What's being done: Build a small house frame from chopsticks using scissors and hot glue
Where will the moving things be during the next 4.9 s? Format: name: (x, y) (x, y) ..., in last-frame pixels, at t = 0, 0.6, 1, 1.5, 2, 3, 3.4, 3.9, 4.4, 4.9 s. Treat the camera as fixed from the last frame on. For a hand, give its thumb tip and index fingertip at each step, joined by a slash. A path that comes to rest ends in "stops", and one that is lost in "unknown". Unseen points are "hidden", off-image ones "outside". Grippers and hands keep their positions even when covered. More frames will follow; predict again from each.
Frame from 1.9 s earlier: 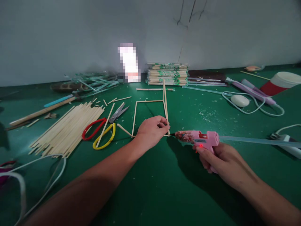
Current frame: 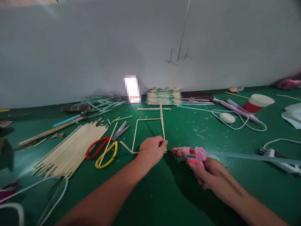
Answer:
pink hot glue gun: (192, 155) (207, 144) (204, 147) (206, 146) stops
chopstick house frame: (150, 134) (149, 133) (150, 135) (145, 136) (143, 138) (146, 140) (146, 140) (146, 140) (145, 140) (144, 145)
left hand: (166, 141)/(164, 148) (166, 142)/(164, 145) (161, 150)/(160, 153) (142, 157)/(144, 159) (145, 154)/(144, 142) (164, 143)/(166, 143) (165, 143)/(165, 143) (164, 143)/(165, 142) (164, 143)/(165, 139) (123, 152)/(134, 148)
right hand: (189, 162)/(197, 176) (207, 144)/(205, 164) (209, 147)/(213, 162) (202, 136)/(202, 134) (168, 134)/(166, 128) (172, 142)/(169, 141) (172, 142)/(169, 141) (172, 143)/(169, 142) (172, 144)/(168, 142) (173, 144)/(173, 135)

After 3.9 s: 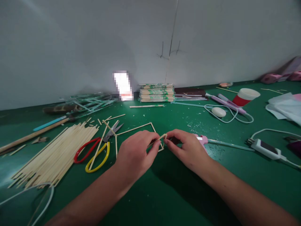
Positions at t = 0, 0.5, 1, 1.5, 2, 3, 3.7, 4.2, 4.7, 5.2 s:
left hand: (159, 141)/(160, 140) (158, 141)/(159, 137) (115, 154)/(127, 148) (117, 158)/(126, 155) (114, 160)/(122, 159) (128, 155)/(137, 153) (125, 154)/(129, 157) (138, 155)/(144, 150) (145, 158)/(145, 159) (145, 158)/(145, 159)
right hand: (166, 140)/(163, 140) (166, 141)/(162, 140) (168, 142)/(167, 132) (190, 146)/(204, 123) (161, 173)/(153, 169) (154, 173)/(147, 163) (162, 154)/(151, 153) (156, 157)/(150, 153) (155, 159)/(148, 151) (155, 159)/(149, 151)

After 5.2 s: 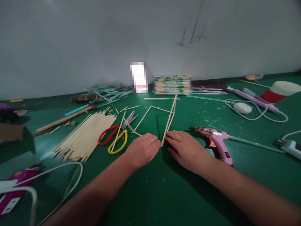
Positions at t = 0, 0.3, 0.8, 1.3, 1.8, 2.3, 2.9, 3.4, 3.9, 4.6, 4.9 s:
left hand: (161, 146)/(159, 147) (160, 145)/(159, 146) (157, 143)/(161, 141) (155, 142)/(158, 143) (151, 144)/(154, 146) (159, 142)/(162, 143) (158, 144)/(163, 144) (158, 144)/(162, 145) (155, 143)/(158, 145) (153, 142)/(154, 145) (154, 142)/(155, 145)
right hand: (170, 148)/(164, 140) (170, 148)/(164, 140) (170, 147)/(164, 139) (171, 147)/(164, 140) (172, 147)/(164, 142) (171, 148)/(164, 142) (168, 154)/(164, 150) (168, 156)/(163, 149) (163, 146)/(162, 144) stops

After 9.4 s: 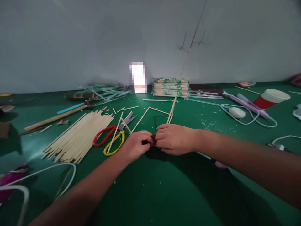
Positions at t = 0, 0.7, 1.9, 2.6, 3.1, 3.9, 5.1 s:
chopstick house frame: (151, 124) (152, 124) (151, 124) (159, 120) (164, 133) (162, 134) (159, 136)
left hand: (152, 144)/(155, 146) (163, 144)/(161, 140) (159, 147)/(159, 144) (143, 138)/(146, 138) (152, 141)/(158, 128) (180, 151)/(183, 148) (183, 158)/(188, 147)
right hand: (161, 149)/(160, 149) (210, 125)/(207, 129) (176, 109)/(174, 104) (185, 117)/(183, 118) (181, 147)/(181, 148) (178, 158)/(176, 156) (176, 160)/(174, 158)

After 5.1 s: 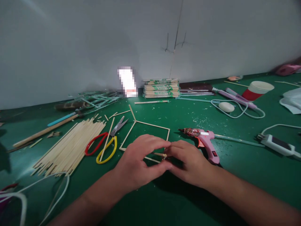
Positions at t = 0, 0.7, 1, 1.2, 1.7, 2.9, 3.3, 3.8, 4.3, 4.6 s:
left hand: (170, 161)/(173, 148) (169, 158)/(171, 150) (163, 157)/(166, 157) (164, 158)/(166, 159) (165, 163)/(169, 159) (162, 160)/(168, 160) (163, 159)/(167, 161) (164, 159)/(167, 160) (166, 161)/(167, 157) (162, 158)/(168, 157)

